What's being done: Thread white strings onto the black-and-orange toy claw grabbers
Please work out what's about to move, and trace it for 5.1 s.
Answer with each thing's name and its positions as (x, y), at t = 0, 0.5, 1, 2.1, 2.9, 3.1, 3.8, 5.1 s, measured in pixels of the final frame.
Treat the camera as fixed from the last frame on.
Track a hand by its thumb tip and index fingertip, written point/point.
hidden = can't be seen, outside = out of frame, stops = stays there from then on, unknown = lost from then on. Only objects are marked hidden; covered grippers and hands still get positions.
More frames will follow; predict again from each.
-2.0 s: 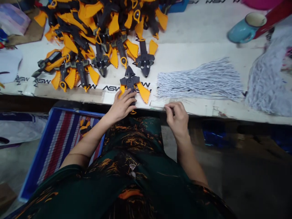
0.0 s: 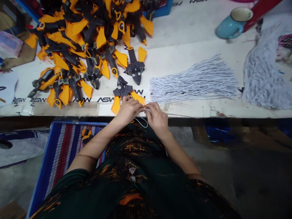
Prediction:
black-and-orange toy claw grabber: (125, 93) (122, 95) (121, 98) (117, 105) (118, 104) (119, 102) (118, 103) (122, 98)
white string: (143, 123) (160, 110) (136, 117) (128, 127) (128, 125) (128, 124) (125, 126) (147, 127)
left hand: (145, 108)/(143, 107) (138, 102)/(141, 96) (135, 117)/(134, 120) (128, 135)/(127, 134) (127, 132)/(127, 132) (125, 131)/(127, 132) (122, 133)/(122, 133) (124, 108)/(120, 99)
right hand: (146, 109)/(143, 106) (188, 101)/(184, 104) (138, 118)/(137, 118) (127, 133)/(130, 133) (126, 133)/(129, 134) (128, 133)/(130, 134) (123, 134)/(125, 133) (163, 104)/(162, 102)

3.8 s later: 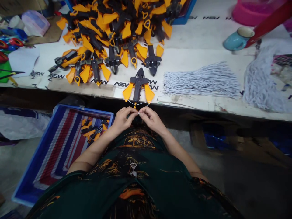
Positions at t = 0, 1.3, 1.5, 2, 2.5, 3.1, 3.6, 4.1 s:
black-and-orange toy claw grabber: (138, 85) (138, 85) (125, 93) (101, 126) hidden hidden hidden hidden
black-and-orange toy claw grabber: (96, 68) (96, 68) (96, 68) (96, 68) (103, 68) (144, 82) stops
white string: (141, 107) (157, 115) (139, 114) hidden hidden hidden hidden hidden
white string: hidden hidden (168, 98) (160, 96) (159, 99) (156, 103) (167, 108) (167, 109)
left hand: (137, 113)/(136, 114) (138, 95)/(136, 86) (122, 104)/(119, 96) (92, 107)/(86, 104) (104, 77)/(101, 76) (143, 100)/(143, 102) (141, 108)/(140, 107) (141, 108)/(140, 107)
right hand: (139, 113)/(139, 115) (174, 96)/(173, 94) (174, 94)/(173, 95) (162, 95)/(159, 92) (158, 107)/(156, 105) (156, 108)/(154, 108) (144, 105)/(140, 105) (144, 106)/(141, 106)

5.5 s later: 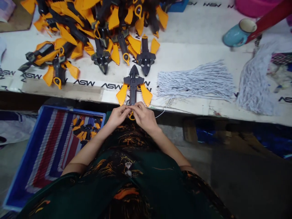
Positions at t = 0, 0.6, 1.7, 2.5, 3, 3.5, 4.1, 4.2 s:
white string: (158, 115) (134, 109) (125, 104) (109, 104) (114, 106) (119, 109) (120, 111) (121, 111)
left hand: (131, 109)/(130, 111) (112, 109)/(113, 114) (121, 105)/(121, 103) (97, 104)/(98, 106) (112, 106)/(113, 108) (117, 112)/(119, 112) (121, 110)/(118, 112) (121, 110)/(119, 111)
right hand: (132, 110)/(128, 107) (120, 114)/(115, 110) (125, 101)/(126, 103) (121, 106)/(120, 102) (113, 107)/(114, 107) (117, 109)/(120, 111) (120, 110)/(121, 112) (119, 111)/(121, 113)

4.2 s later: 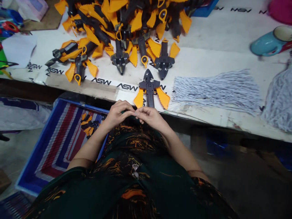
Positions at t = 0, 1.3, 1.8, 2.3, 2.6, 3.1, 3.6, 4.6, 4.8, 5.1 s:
black-and-orange toy claw grabber: (150, 89) (150, 89) (150, 89) (152, 92) (145, 89) (145, 86) (144, 87) (143, 87) stops
white string: (136, 113) (133, 110) (134, 111) (152, 114) (159, 114) (151, 116) (149, 123) (153, 120) (153, 120) (171, 107)
left hand: (136, 112)/(133, 113) (131, 109)/(130, 110) (131, 110)/(132, 111) (145, 112)/(145, 103) (153, 113)/(152, 107) (156, 108)/(158, 105) (150, 102)/(150, 103) (158, 106)/(158, 105) (159, 106)/(158, 105) (157, 101)/(156, 102)
right hand: (133, 113)/(134, 115) (135, 109)/(137, 112) (136, 111)/(137, 115) (160, 115)/(157, 112) (166, 116)/(162, 114) (147, 121)/(145, 120) (152, 127)/(147, 118) (163, 110)/(159, 102) (161, 109)/(158, 104) (195, 105)/(189, 105)

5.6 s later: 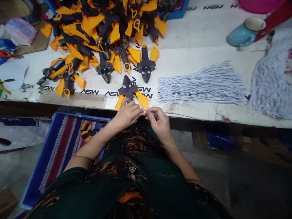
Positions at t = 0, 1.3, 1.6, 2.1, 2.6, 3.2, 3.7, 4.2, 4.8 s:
black-and-orange toy claw grabber: (129, 92) (128, 94) (128, 94) (128, 94) (128, 94) (128, 94) (128, 94) (128, 94) (90, 120)
white string: (146, 112) (140, 118) (139, 120) (140, 120) (138, 120) (137, 118) (138, 116) (140, 117) (116, 139)
left hand: (145, 113)/(142, 114) (141, 116)/(138, 120) (140, 120)/(138, 119) (137, 116)/(137, 119) (136, 117)/(137, 119) (136, 118)/(136, 120) (137, 119)/(138, 118) (135, 114)/(132, 110) (95, 131)/(87, 122)
right hand: (147, 112)/(146, 112) (141, 119)/(141, 121) (138, 120)/(140, 122) (141, 120)/(141, 122) (139, 121)/(139, 123) (136, 118)/(139, 120) (137, 116)/(141, 120) (146, 120)/(144, 120) (172, 114)/(169, 111)

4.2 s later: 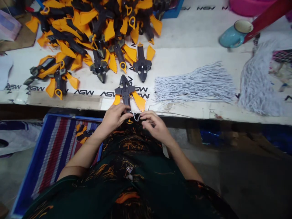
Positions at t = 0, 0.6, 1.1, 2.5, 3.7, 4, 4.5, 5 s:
black-and-orange toy claw grabber: (125, 94) (85, 121) (86, 130) hidden hidden hidden hidden hidden
black-and-orange toy claw grabber: (142, 63) (142, 63) (142, 63) (126, 92) (123, 93) (124, 92) (124, 92) (130, 92)
white string: (137, 117) (114, 139) hidden hidden hidden hidden hidden hidden
white string: hidden (164, 111) (166, 110) (151, 115) (132, 114) (132, 114) (131, 114) (134, 115)
left hand: (133, 114)/(130, 110) (91, 133)/(83, 123) (105, 109)/(106, 102) (128, 103)/(140, 103) (130, 119)/(128, 115) (130, 119)/(128, 115) (129, 120)/(128, 115) (133, 121)/(132, 116)
right hand: (144, 121)/(142, 120) (169, 114)/(166, 110) (172, 109)/(171, 110) (152, 117)/(149, 117) (133, 115)/(131, 116) (132, 115)/(130, 116) (132, 115)/(130, 116) (135, 116)/(134, 118)

